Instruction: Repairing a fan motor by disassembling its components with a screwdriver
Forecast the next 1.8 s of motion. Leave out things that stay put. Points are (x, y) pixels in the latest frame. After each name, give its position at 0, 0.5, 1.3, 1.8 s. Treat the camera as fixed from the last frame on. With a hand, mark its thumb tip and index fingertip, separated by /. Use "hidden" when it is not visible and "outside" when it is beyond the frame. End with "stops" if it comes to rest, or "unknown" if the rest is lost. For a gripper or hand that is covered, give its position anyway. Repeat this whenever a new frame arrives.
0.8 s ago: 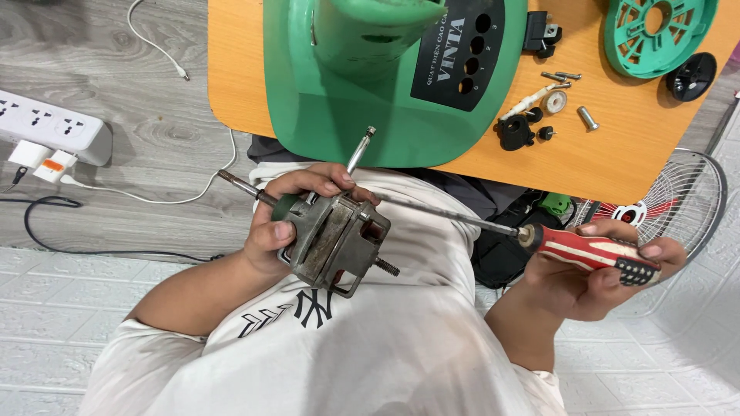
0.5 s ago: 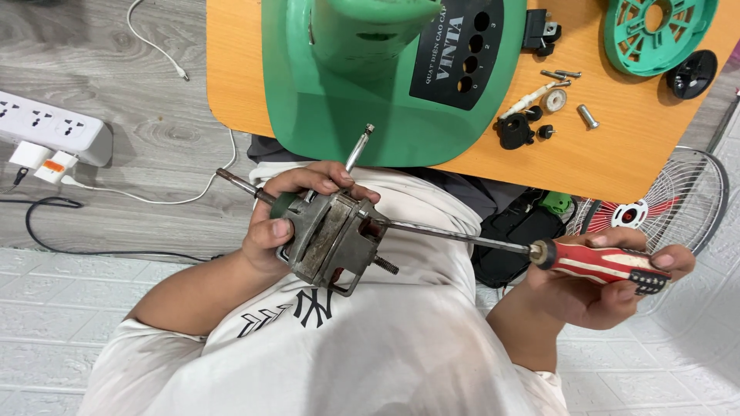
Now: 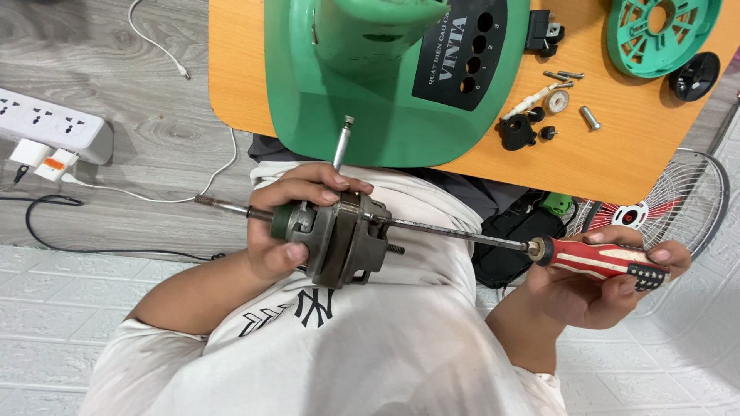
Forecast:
metal fan motor: (332, 237) (322, 237) stops
screwdriver with red and white handle: (546, 251) (532, 254) (519, 240) (525, 244)
left hand: (303, 248)/(332, 203) (289, 261)/(315, 211) (284, 255)/(306, 203) (291, 256)/(315, 205)
right hand: (633, 282)/(659, 257) (621, 293)/(637, 263) (584, 266)/(623, 239) (628, 291)/(606, 237)

